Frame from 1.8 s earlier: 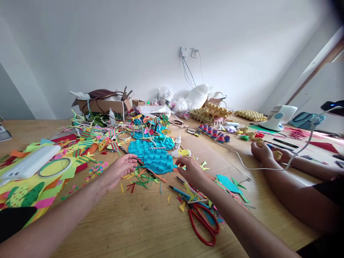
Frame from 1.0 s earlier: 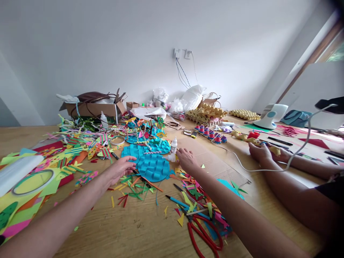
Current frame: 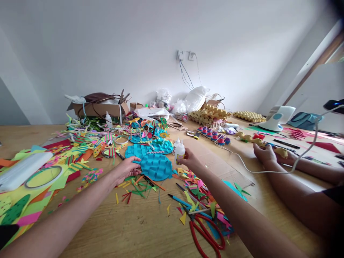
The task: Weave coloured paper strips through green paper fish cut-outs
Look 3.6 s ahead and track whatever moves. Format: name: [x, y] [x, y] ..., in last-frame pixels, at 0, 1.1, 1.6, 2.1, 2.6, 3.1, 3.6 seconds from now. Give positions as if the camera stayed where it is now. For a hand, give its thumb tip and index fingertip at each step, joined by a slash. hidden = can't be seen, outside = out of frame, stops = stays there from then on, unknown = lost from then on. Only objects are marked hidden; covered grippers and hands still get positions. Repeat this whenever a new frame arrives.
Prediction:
glue bottle with yellow label: [180, 151] [180, 151] [179, 153] [177, 155] [176, 157] stops
left hand: [143, 166]/[141, 161] [144, 168]/[143, 163] [144, 167]/[143, 162] [142, 178]/[144, 170] [126, 242]/[140, 237] [119, 243]/[134, 238] [120, 240]/[134, 238]

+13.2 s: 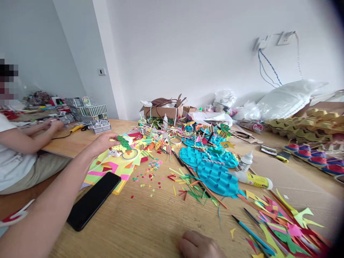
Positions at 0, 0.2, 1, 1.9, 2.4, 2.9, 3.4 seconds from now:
green paper fish cut-out: [124, 143] [140, 156] [177, 230] [187, 219] [192, 221] [192, 227] [186, 241]
stack of orange, yellow and green paper fish: [117, 150] [134, 162] [173, 240] [162, 237] [161, 242] stops
left hand: [123, 144]/[122, 143] [138, 156]/[136, 156] [173, 222]/[174, 221] [156, 211]/[156, 216] [160, 201]/[167, 205] [190, 221]/[188, 222] [181, 228]/[186, 228]

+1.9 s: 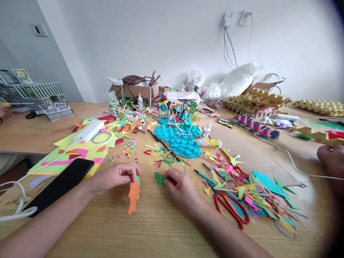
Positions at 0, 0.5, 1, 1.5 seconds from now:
green paper fish cut-out: [160, 179] [163, 179] [163, 182] [160, 194]
left hand: [133, 180]/[133, 184] [136, 171]/[143, 173] [161, 179]/[160, 180] [155, 186]/[159, 186]

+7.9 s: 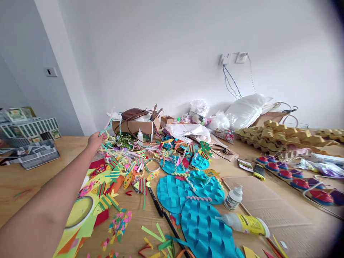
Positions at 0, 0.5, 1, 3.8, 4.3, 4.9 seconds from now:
pink and teal twisted paper strips: hidden [76, 125] [112, 139] hidden hidden outside

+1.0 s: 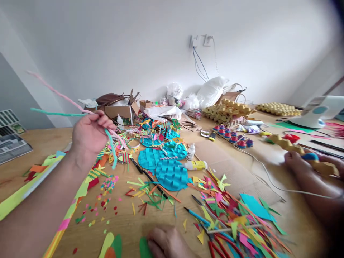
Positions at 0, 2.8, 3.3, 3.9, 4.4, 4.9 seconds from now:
pink and teal twisted paper strips: [89, 115] hidden hidden [137, 231] [140, 219] [140, 221]

